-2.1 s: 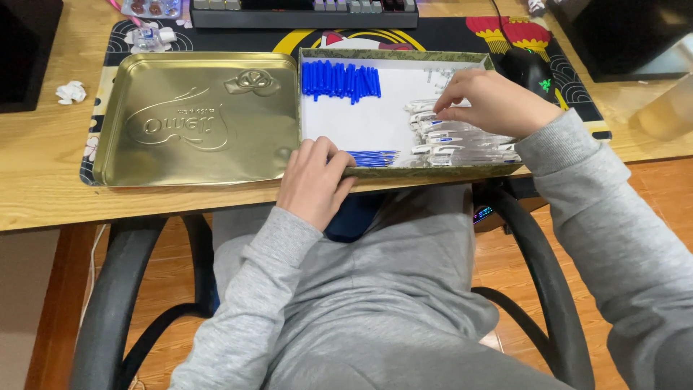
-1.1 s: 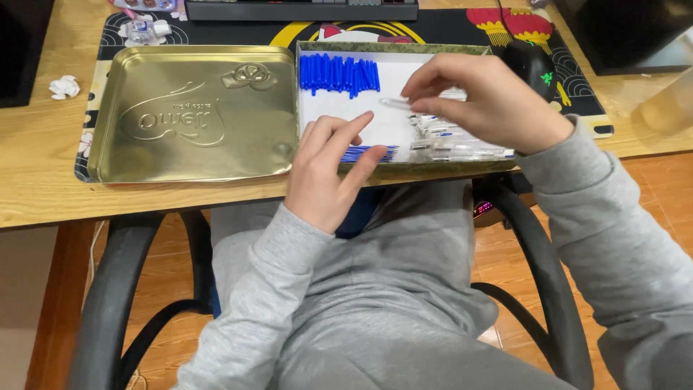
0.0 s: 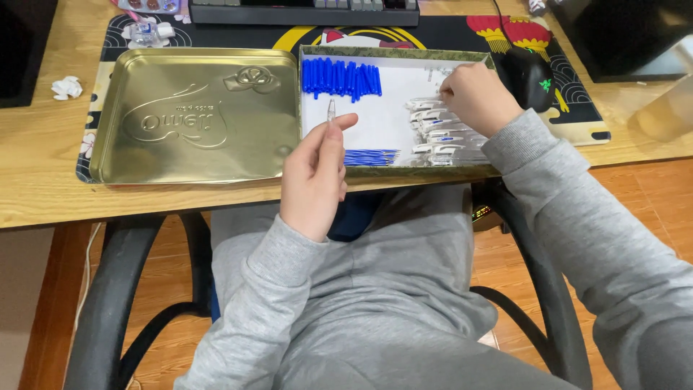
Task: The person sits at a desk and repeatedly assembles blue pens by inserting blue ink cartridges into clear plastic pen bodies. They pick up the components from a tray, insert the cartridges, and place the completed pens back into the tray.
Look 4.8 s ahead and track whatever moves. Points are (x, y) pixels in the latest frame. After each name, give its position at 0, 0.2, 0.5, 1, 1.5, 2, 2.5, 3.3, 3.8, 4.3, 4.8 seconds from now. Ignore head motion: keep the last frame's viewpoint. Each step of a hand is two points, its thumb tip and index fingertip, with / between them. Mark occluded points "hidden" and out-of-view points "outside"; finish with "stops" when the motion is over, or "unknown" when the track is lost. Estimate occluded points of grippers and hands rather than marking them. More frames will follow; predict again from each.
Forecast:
clear pen barrel with white clip: (331, 128) (361, 131) (377, 145) (381, 133) (351, 145) (359, 153) (359, 153) (362, 158) (357, 151) (353, 152) (349, 152)
small metal spring: hidden hidden hidden hidden (443, 66) (382, 137) (382, 132) hidden hidden hidden hidden
left hand: (333, 130)/(357, 117) (357, 138)/(375, 121) (372, 155)/(386, 132) (378, 152)/(383, 146) (378, 146)/(352, 166) (376, 155)/(373, 142) (375, 157)/(372, 137) (380, 160)/(377, 144) (372, 154)/(374, 135) (371, 153)/(370, 136) (365, 151)/(366, 140)
right hand: (448, 91)/(455, 108) (445, 89)/(446, 91) (456, 85)/(454, 104) (444, 87)/(446, 89) (450, 69)/(442, 68) (389, 141)/(381, 132) (386, 129)/(381, 123) (380, 143)/(381, 128) (382, 140)/(379, 134) (379, 150)/(388, 148) (374, 152)/(381, 147)

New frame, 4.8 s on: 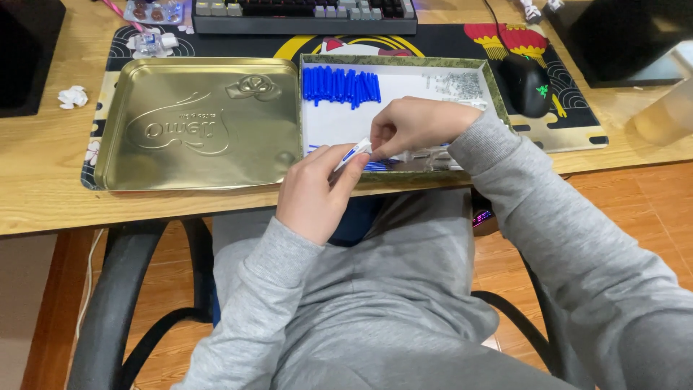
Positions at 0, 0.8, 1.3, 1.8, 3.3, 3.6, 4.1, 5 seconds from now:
clear pen barrel with white clip: (348, 158) (318, 143) (300, 141) (273, 127) (317, 150) (312, 148) (312, 149) (317, 152)
thin blue ink cartridge: (352, 154) (358, 130) (361, 135) (362, 92) (343, 118) hidden hidden hidden
blue plastic pen plunger: hidden hidden hidden hidden hidden hidden (377, 91) (391, 88)
left hand: (363, 157)/(364, 146) (338, 144)/(330, 130) (322, 136)/(319, 139) (294, 119)/(297, 116) (331, 142)/(329, 128) (328, 139)/(326, 130) (327, 141)/(327, 131) (333, 144)/(333, 139)
right hand: (373, 158)/(380, 153) (382, 133)/(383, 136) (393, 136)/(391, 138) (380, 140)/(371, 139) (348, 135)/(341, 103) (393, 86)/(386, 71) (381, 104)/(378, 96) (400, 100)/(395, 86)

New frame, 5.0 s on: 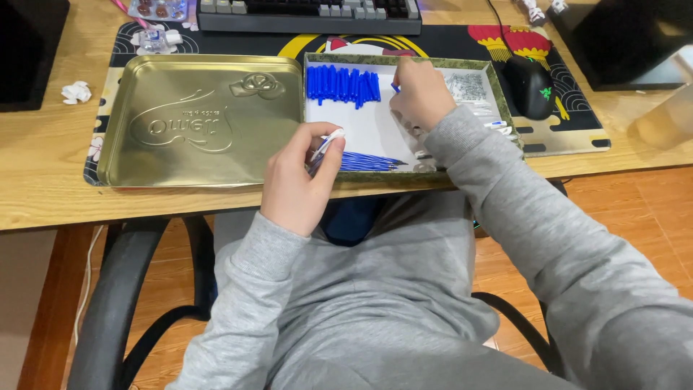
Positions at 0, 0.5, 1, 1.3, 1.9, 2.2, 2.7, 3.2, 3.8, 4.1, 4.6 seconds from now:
clear pen barrel with white clip: (323, 151) (331, 153) (369, 181) (377, 190) (381, 188) (377, 184) (385, 174) (393, 180) (398, 152) (291, 133) (213, 122)
blue plastic pen plunger: (395, 88) (403, 100) (419, 180) (429, 168) (427, 170) (423, 169) (410, 163) (404, 175) (416, 141) (297, 103) (213, 80)
left hand: (339, 143)/(339, 138) (347, 146)/(355, 131) (392, 172)/(396, 167) (399, 184)/(401, 176) (405, 184)/(406, 173) (397, 181)/(400, 173) (402, 177)/(400, 169) (403, 184)/(405, 183) (408, 151)/(415, 145) (293, 120)/(308, 124) (216, 102)/(211, 96)
right hand: (404, 100)/(399, 86) (391, 83)/(392, 88) (408, 178)/(396, 154) (410, 177)/(411, 168) (415, 175)/(406, 171) (412, 178)/(399, 171) (411, 167)/(406, 160) (416, 179)/(402, 169) (445, 157)/(423, 121) (489, 148)/(459, 138) (449, 177)/(425, 164)

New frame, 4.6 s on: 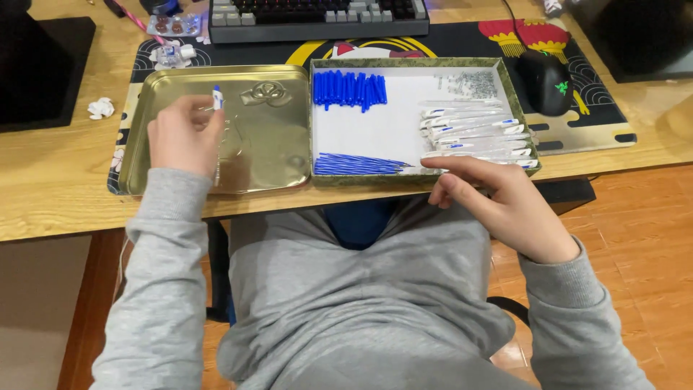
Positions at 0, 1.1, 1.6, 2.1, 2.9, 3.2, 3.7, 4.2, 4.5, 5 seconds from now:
clear pen barrel with white clip: (218, 130) (266, 111) (290, 107) (303, 103) (302, 102) (303, 101) (299, 104) (292, 109) stops
blue plastic pen plunger: (217, 89) (279, 93) (293, 88) (304, 79) hidden hidden hidden hidden hidden hidden
clear pen barrel with white clip: hidden hidden hidden hidden (467, 134) (466, 134) (450, 82) (338, 117) (321, 115) (337, 125)
left hand: (219, 110)/(215, 104) (265, 112)/(266, 106) (295, 107)/(297, 107) (298, 110)/(302, 97) (297, 109)/(303, 100) (296, 110)/(303, 99) (326, 78)/(338, 59) (341, 130)/(355, 117) (325, 133)/(337, 119) (337, 143)/(346, 130)
right hand: (445, 179)/(422, 166) (440, 186)/(417, 175) (456, 148)/(439, 143) (438, 140)/(431, 129) (449, 140)/(447, 135) (451, 140)/(453, 137) (439, 89)/(443, 78) (410, 80)/(412, 61) (407, 93)/(411, 80) (364, 161)/(365, 154)

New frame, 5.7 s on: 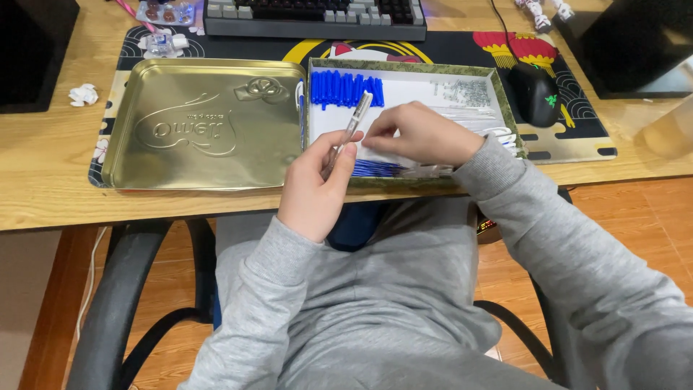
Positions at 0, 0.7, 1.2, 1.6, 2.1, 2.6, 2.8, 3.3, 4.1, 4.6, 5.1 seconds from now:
clear pen barrel with white clip: (349, 132) (352, 132) (351, 133) (363, 147) (362, 156) (367, 158) (357, 155) (355, 154) (321, 141) (302, 132) (302, 156)
small metal spring: hidden hidden hidden (450, 56) (389, 124) hidden hidden hidden hidden hidden hidden
thin blue ink cartridge: hidden hidden hidden hidden hidden hidden hidden hidden (368, 126) (360, 136) (355, 143)
left hand: (348, 148)/(358, 137) (353, 149)/(364, 138) (352, 148)/(363, 138) (368, 156)/(369, 151) (369, 167)/(376, 138) (378, 162)/(383, 143) (364, 158)/(372, 140) (362, 160)/(368, 142) (339, 141)/(337, 129) (322, 125)/(325, 129) (315, 126)/(328, 133)
right hand: (369, 143)/(368, 139) (454, 89)/(465, 103) (469, 83)/(462, 94) (464, 57)/(451, 55) (397, 121)/(387, 122) (387, 135)/(384, 137) (388, 131)/(385, 131) (380, 168)/(377, 165) (401, 127)/(396, 131) (395, 145)/(388, 142) (384, 157)/(374, 153)

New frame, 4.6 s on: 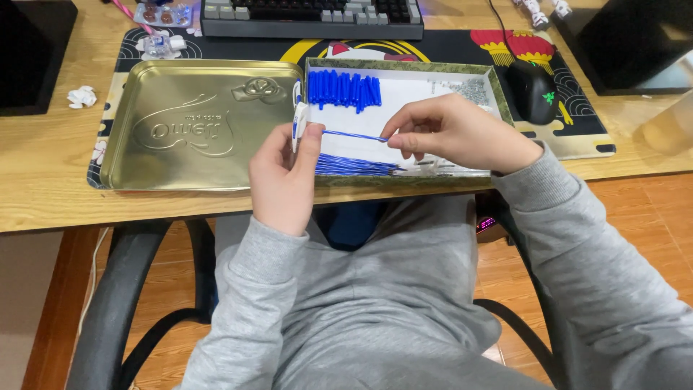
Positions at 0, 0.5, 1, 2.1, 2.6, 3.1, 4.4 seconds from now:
clear pen barrel with white clip: (298, 132) (297, 156) (342, 150) (341, 159) (335, 152) (334, 153) (330, 164)
thin blue ink cartridge: (355, 135) (350, 143) (416, 78) (385, 99) hidden hidden hidden
blue plastic pen plunger: hidden hidden hidden hidden hidden (377, 91) (401, 57)
left hand: (317, 124)/(320, 129) (309, 125)/(323, 132) (350, 149)/(360, 135) (354, 153)/(359, 137) (342, 145)/(352, 131) (343, 148)/(352, 135) (344, 152)/(355, 137)
right hand: (390, 144)/(383, 141) (380, 156)/(370, 152) (383, 118)/(388, 104) (361, 135)/(357, 119) (382, 89)/(388, 71) (376, 101)/(377, 91) (396, 63)/(394, 52)

